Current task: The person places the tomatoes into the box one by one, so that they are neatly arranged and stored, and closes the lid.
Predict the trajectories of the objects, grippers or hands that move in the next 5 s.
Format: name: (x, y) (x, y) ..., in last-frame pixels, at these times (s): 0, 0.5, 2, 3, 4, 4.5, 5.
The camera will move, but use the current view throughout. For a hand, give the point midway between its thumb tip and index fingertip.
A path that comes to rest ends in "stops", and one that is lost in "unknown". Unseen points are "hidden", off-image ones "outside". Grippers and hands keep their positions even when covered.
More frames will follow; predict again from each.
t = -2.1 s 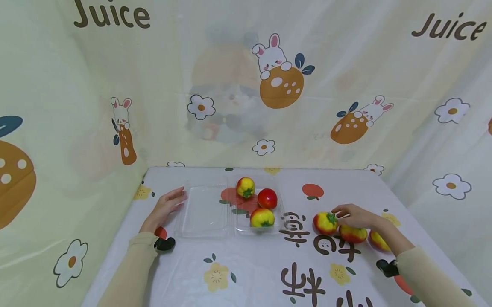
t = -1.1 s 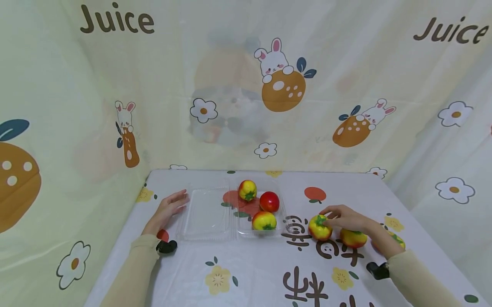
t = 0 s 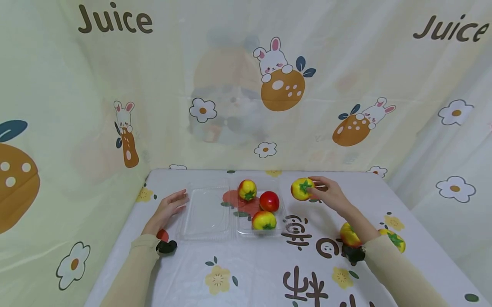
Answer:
yellow-red tomato: (302, 189) (268, 190) (250, 203) stops
yellow-red tomato: (351, 235) (351, 235) (351, 235) (351, 235) (346, 233) (325, 200) (287, 179)
right hand: (314, 183) (280, 184) (262, 196) (348, 215) (348, 221) (332, 192) (298, 173)

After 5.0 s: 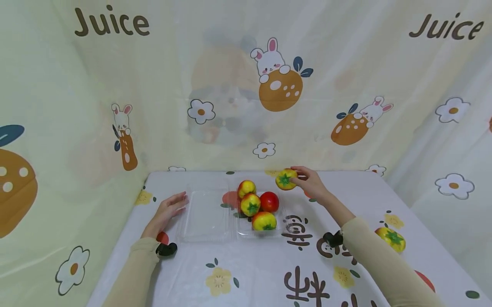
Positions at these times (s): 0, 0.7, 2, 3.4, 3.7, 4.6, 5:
yellow-red tomato: (287, 179) (270, 182) (266, 187) stops
yellow-red tomato: (391, 240) (391, 240) (391, 240) (379, 237) (358, 222) (286, 209) (279, 211)
right hand: (297, 173) (280, 177) (337, 190) (382, 226) (361, 212) (293, 202) (285, 204)

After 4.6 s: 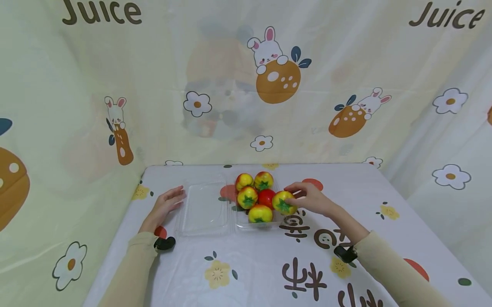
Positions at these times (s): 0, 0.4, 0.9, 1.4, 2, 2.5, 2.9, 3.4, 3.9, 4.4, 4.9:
yellow-red tomato: (284, 203) (277, 205) (274, 208) (274, 210) stops
right hand: (291, 195) (283, 198) (284, 202) (284, 205) (282, 207) (282, 209) (283, 210) (283, 194) (289, 187) (290, 190) (290, 192)

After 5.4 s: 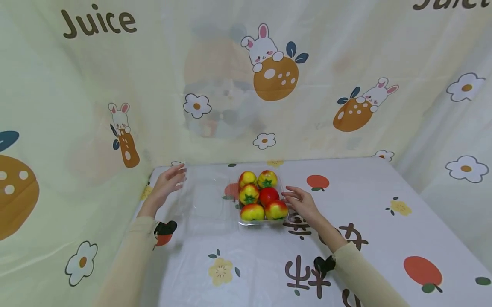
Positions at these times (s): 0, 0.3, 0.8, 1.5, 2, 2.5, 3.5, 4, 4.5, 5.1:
clear plastic box with hinged lid: (233, 199) (234, 197) (239, 192) (248, 190) (253, 190) (256, 190) (260, 190) (261, 191) stops
left hand: (195, 168) (200, 160) (211, 151) (230, 145) (237, 144) (243, 144) (257, 148) (262, 155) (267, 164) (270, 170)
right hand: (292, 190) (294, 190) (294, 193) (295, 195) (295, 197) (296, 197) (296, 199) (297, 199) (301, 202) (303, 202)

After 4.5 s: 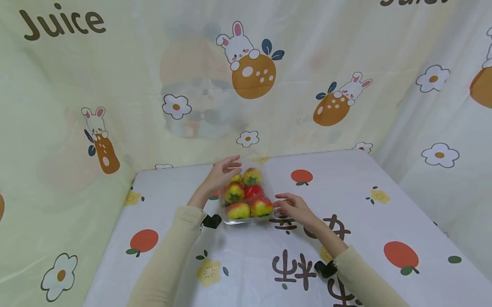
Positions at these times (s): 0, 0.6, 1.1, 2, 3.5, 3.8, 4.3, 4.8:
left hand: (249, 162) (253, 168) (256, 172) (255, 175) (254, 175) (255, 176) (256, 178) (256, 180)
right hand: (285, 197) (287, 197) (286, 204) (283, 202) (282, 200) (283, 182) (273, 161) (268, 166)

